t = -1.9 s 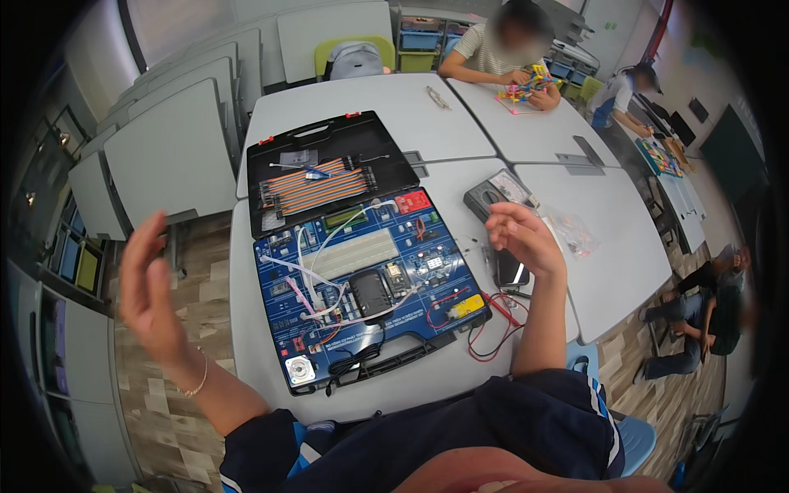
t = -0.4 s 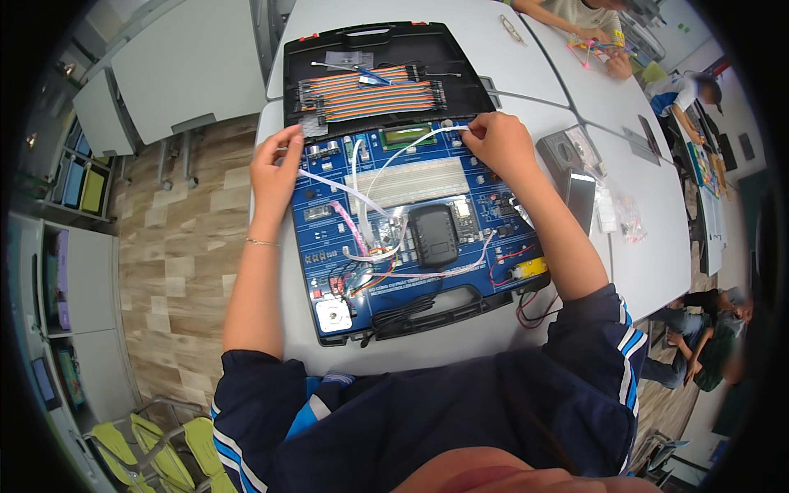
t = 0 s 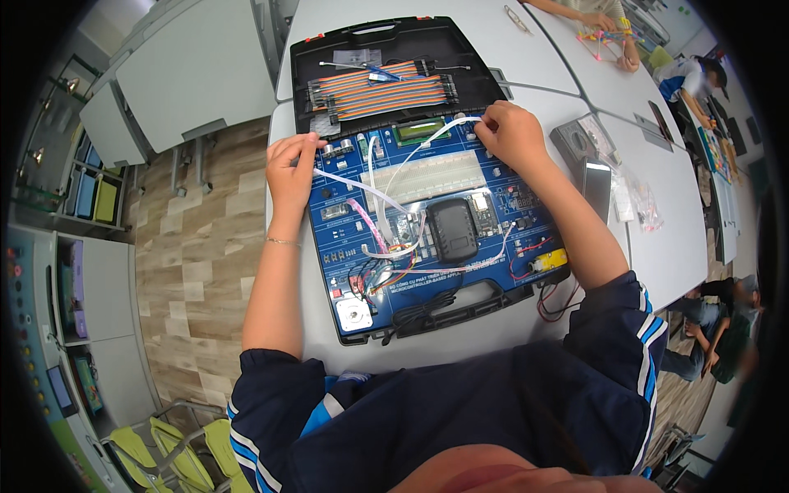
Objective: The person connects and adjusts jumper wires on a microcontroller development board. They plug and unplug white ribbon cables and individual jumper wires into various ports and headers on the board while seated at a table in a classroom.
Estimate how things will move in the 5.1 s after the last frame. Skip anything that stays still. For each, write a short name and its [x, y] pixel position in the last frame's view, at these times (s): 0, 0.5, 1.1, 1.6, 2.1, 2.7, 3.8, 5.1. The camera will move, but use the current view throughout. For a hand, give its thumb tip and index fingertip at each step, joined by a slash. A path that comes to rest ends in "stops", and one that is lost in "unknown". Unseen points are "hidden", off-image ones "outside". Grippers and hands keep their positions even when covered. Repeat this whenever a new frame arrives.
long white ribbon cable: [419, 148] [427, 145] [432, 148] [429, 149] [422, 144] [423, 145] [432, 151] [437, 158]

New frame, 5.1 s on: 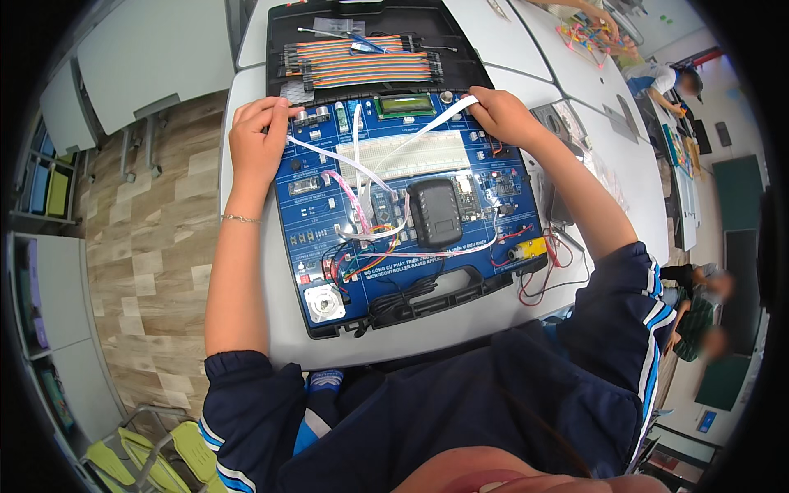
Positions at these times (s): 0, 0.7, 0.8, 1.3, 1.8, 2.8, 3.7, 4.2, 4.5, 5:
long white ribbon cable: [413, 136] [411, 133] [400, 130] [393, 107] stops
pinkish-white ribbon cable: [441, 254] [441, 254] [441, 254] [441, 254] [445, 233] [444, 228] [443, 218] [439, 214] stops
left hand: [286, 105]/[293, 108] [284, 105]/[292, 107] [281, 106]/[291, 109] [273, 104]/[280, 105] [296, 215]/[293, 198] [309, 221]/[310, 215] [301, 237]/[296, 228] [310, 260]/[307, 250] [303, 255]/[301, 247] [303, 255]/[297, 246]
right hand: [469, 103]/[473, 104] [466, 107]/[472, 107] [467, 113]/[473, 107] [508, 178]/[502, 164] [492, 210]/[490, 200] [494, 203]/[494, 198] [487, 211]/[489, 205] [477, 216]/[478, 207] [475, 217]/[476, 209] [473, 217]/[471, 206]

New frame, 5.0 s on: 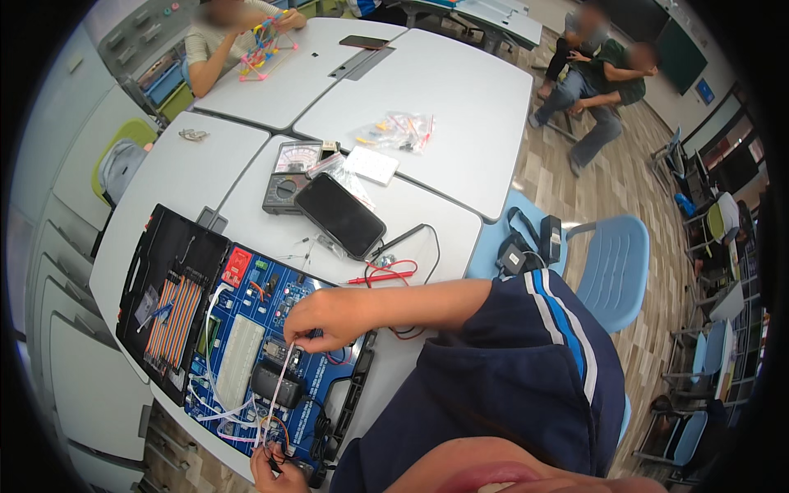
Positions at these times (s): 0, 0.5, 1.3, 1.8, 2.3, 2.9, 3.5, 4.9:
pinkish-white ribbon cable: [279, 382] [281, 382] [273, 388] [265, 352] [373, 103] [340, 109] [292, 194] [292, 194]
left hand: [274, 449]/[267, 447] [273, 451]/[266, 449] [254, 452]/[264, 460] [279, 454]/[260, 451] [285, 460]/[277, 451] [303, 463]/[293, 463] [296, 459]/[292, 461] [326, 461]/[315, 456]
right hand: [303, 348]/[296, 343] [302, 347]/[296, 343] [300, 353]/[293, 348] [298, 284]/[292, 274] [377, 118]/[373, 104] [358, 142]/[358, 133] [306, 304]/[300, 291] [336, 417]/[326, 414]

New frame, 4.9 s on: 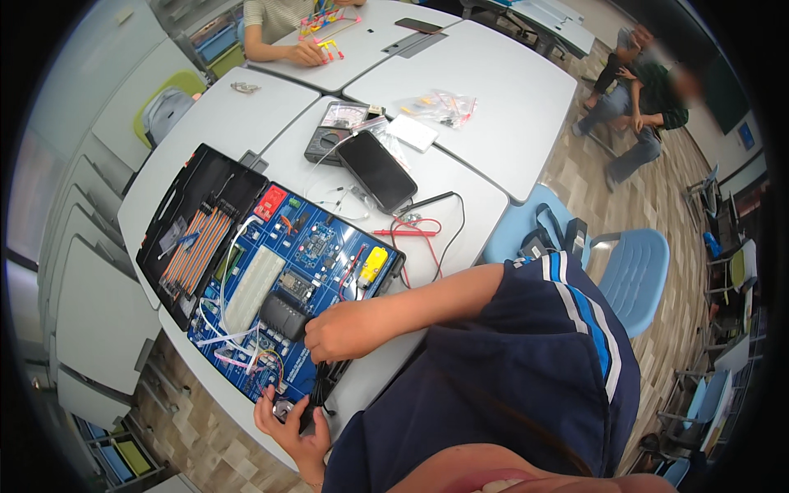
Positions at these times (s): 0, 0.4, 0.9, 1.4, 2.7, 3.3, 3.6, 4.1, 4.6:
white ribbon cable: [210, 325] [210, 325] [210, 325] [210, 325] [210, 325] [210, 325] [210, 325] [234, 332] [235, 333]
left hand: [314, 411]/[305, 403] [290, 401]/[264, 398] [293, 399]/[279, 397] [221, 358]/[213, 352] [226, 347]/[217, 339] [246, 353]/[225, 344] [263, 356]/[253, 351] [270, 355]/[263, 351] [263, 357]/[257, 357]
right hand: [334, 365]/[325, 360] [329, 351]/[313, 348] [314, 329]/[307, 326] [218, 281]/[211, 275] [218, 292]/[220, 287] [211, 296]/[195, 289] [225, 297]/[187, 283] [335, 265]/[315, 253] [379, 338]/[359, 334]

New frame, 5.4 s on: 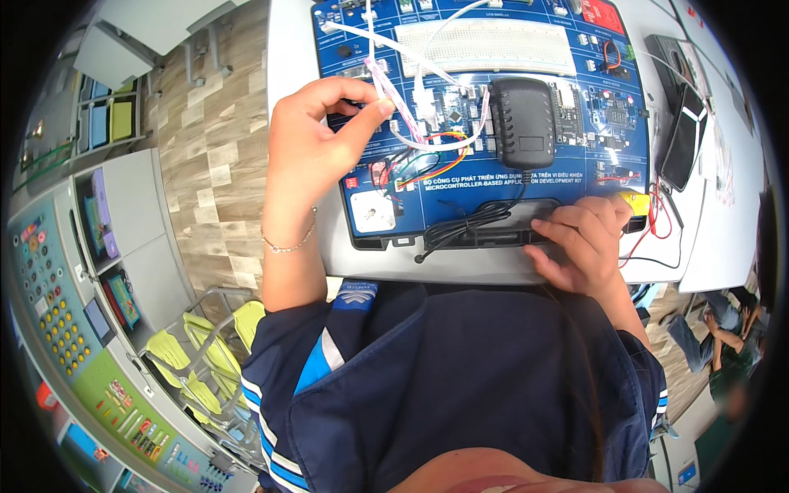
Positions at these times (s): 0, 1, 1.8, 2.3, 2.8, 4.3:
white ribbon cable: [371, 43] [480, 130] [649, 78] stops
white ribbon cable: [397, 47] [397, 47] [393, 45] [386, 46] [385, 39] [423, 36]
left hand: [382, 109]/[377, 106] [347, 242]/[375, 183] [327, 27]/[324, 22] [319, 26]/[322, 22] [313, 12]/[316, 7] [383, 107]/[340, 8]
right hand: [532, 247]/[542, 225] [634, 182]/[621, 169] [619, 127]/[623, 106] [608, 133]/[615, 110] [607, 131]/[614, 108] [481, 84]/[491, 78]

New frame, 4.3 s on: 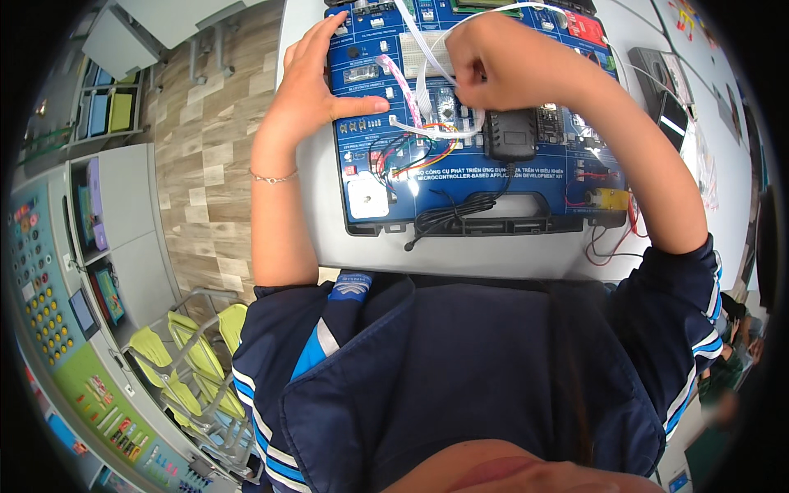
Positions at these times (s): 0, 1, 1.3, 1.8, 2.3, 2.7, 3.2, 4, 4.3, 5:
white ribbon cable: [422, 43] [651, 92] [640, 92] stops
short white ribbon cable: [444, 133] [444, 133] [444, 133] [431, 129] [432, 130] [443, 119] [449, 125] [448, 127] [444, 120] [668, 74]
left hand: [380, 110]/[348, 16] [377, 108]/[342, 19] [378, 107]/[343, 19] [380, 109]/[346, 19] [381, 108]/[351, 18] [375, 111]/[355, 28] [387, 123]/[390, 117] [385, 120]/[388, 117] [380, 118]/[386, 114] [352, 71]/[342, 48]
right hand: [470, 89]/[480, 84] [662, 141]/[668, 135] [511, 110]/[506, 75] [471, 103]/[468, 97] [475, 100]/[473, 102] [494, 88]/[492, 82] [512, 120]/[518, 107] [515, 128]/[521, 115] [514, 127]/[521, 117] [680, 108]/[679, 111]

